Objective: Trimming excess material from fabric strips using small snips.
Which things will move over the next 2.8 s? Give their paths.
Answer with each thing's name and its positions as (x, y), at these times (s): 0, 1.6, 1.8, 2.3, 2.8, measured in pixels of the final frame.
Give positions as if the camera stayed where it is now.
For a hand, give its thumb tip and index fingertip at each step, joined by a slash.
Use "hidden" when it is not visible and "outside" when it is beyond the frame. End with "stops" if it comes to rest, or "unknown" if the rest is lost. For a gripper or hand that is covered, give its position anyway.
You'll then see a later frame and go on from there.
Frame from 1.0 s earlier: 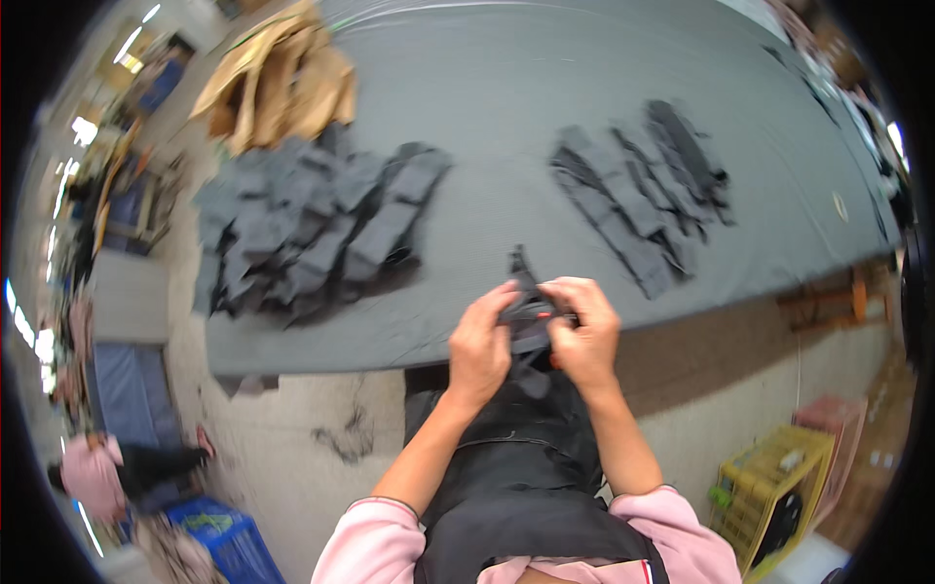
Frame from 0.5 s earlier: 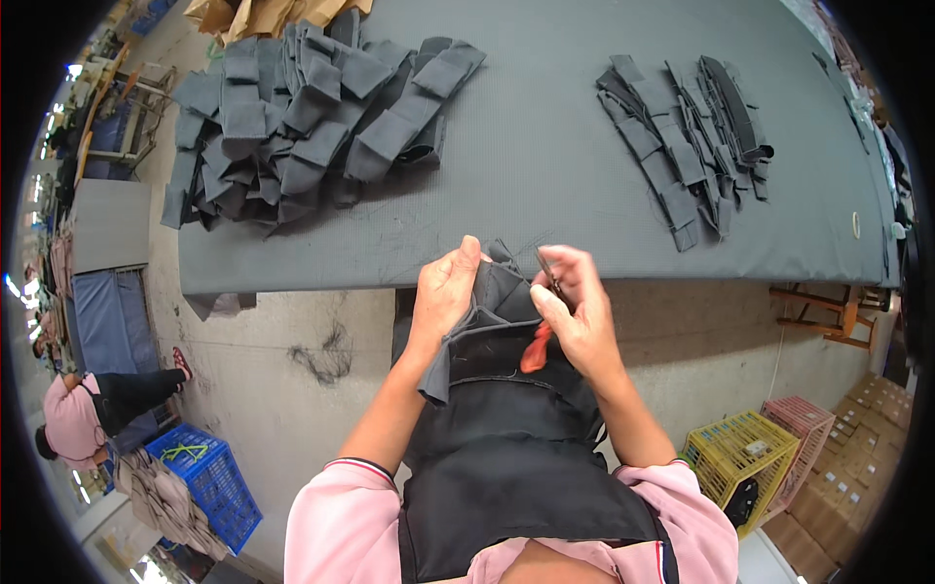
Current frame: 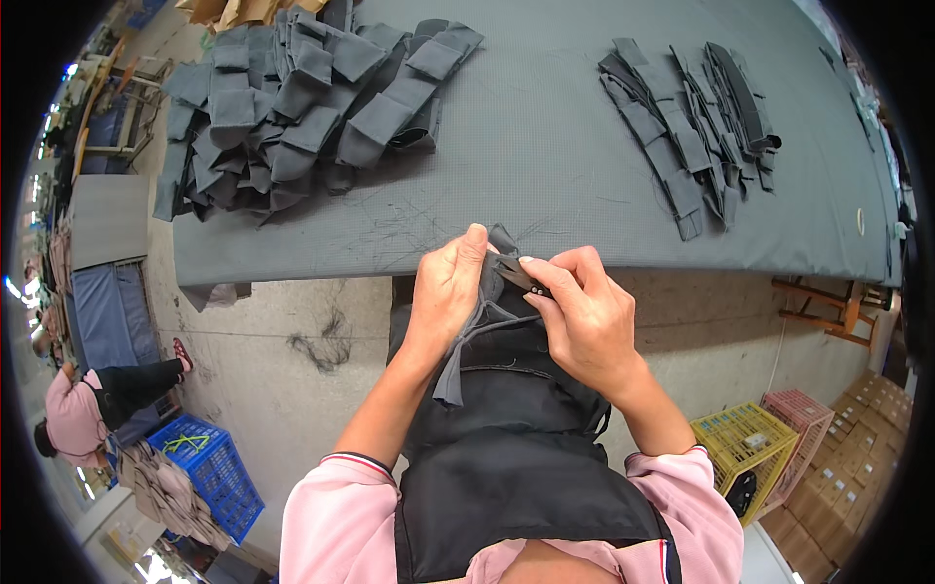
dark gray fabric strip: (484, 296) (479, 312) (496, 306) (499, 276) (505, 271)
small black thread snips: (529, 282) (554, 296) (525, 353) (549, 306) (546, 314)
left hand: (477, 222)/(491, 266) (477, 245)/(492, 277) (494, 261)/(501, 270) (506, 325)/(501, 266) (503, 320)/(497, 266)
right hand: (537, 296)/(531, 262) (543, 319)/(540, 293) (533, 335)/(523, 321) (536, 319)/(541, 289) (555, 324)/(557, 302)

